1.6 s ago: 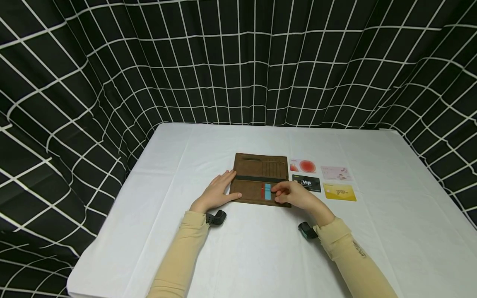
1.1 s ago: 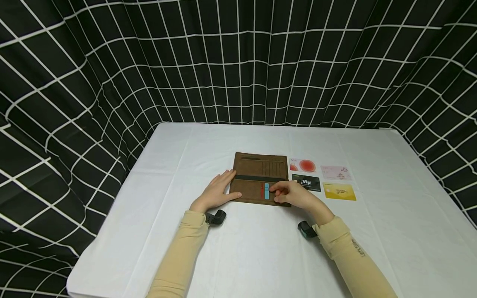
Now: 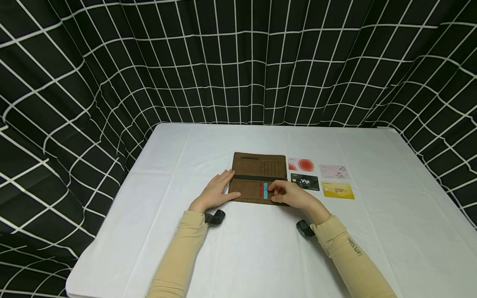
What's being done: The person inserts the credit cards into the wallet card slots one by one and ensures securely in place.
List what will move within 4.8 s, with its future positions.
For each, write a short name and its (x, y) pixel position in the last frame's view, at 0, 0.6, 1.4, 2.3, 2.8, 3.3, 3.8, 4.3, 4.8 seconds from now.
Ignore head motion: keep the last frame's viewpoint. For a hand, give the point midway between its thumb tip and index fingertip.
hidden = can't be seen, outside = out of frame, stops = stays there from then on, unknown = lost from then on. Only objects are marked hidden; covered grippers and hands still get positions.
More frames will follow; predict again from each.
right hand: (275, 196) (274, 195) (286, 193) (308, 179) (313, 179) (314, 180) (316, 182) stops

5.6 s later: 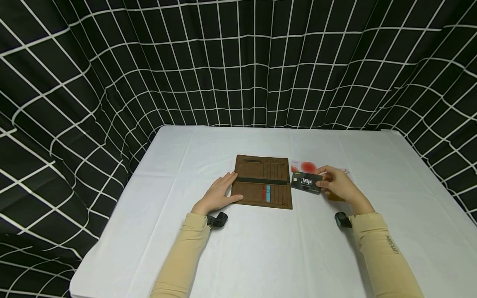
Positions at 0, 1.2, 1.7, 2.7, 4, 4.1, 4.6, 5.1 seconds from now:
black VIP card: (306, 181) (289, 186) (286, 187) (285, 194) (282, 196) (281, 196) (278, 195) (276, 194)
right hand: (321, 179) (302, 184) (299, 185) (298, 190) (296, 195) (295, 194) (291, 191) (288, 191)

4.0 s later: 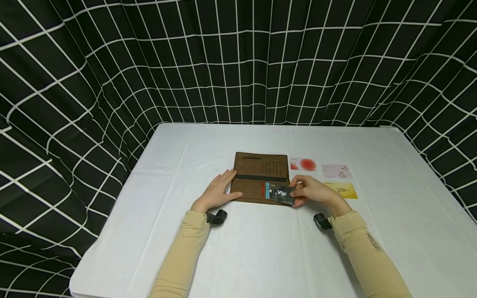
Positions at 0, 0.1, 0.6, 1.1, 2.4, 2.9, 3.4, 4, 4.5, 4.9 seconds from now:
black VIP card: (281, 194) (280, 194) (277, 192) (276, 191) (275, 190) stops
right hand: (295, 192) (294, 191) (290, 188) (287, 188) (281, 186) (287, 184) (286, 184) (283, 184) (279, 184) (278, 183)

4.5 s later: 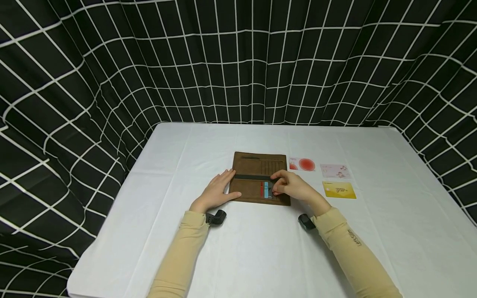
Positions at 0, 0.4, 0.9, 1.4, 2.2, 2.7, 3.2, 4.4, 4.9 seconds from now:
right hand: (278, 184) (277, 183) (277, 184) (278, 184) (290, 186) (313, 183) (340, 181) (356, 187) (353, 189)

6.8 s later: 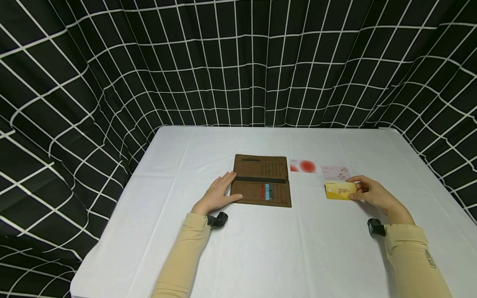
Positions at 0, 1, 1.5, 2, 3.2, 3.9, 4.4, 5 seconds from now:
yellow card: (341, 191) (338, 188) (326, 184) (310, 186) (290, 183) (288, 184) (287, 186) (288, 188)
right hand: (353, 188) (351, 185) (340, 181) (324, 182) (302, 181) (300, 182) (300, 183) (300, 186)

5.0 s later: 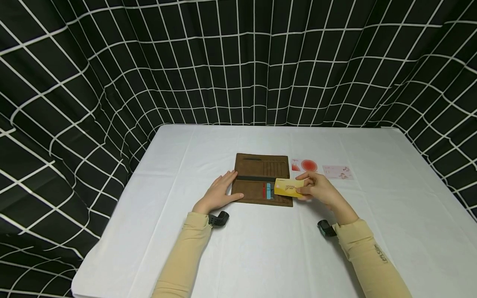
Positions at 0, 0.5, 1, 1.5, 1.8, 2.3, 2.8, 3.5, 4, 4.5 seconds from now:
right hand: (301, 185) (300, 189) (300, 190) (299, 189) (298, 189) (296, 189) (291, 188) (295, 190) stops

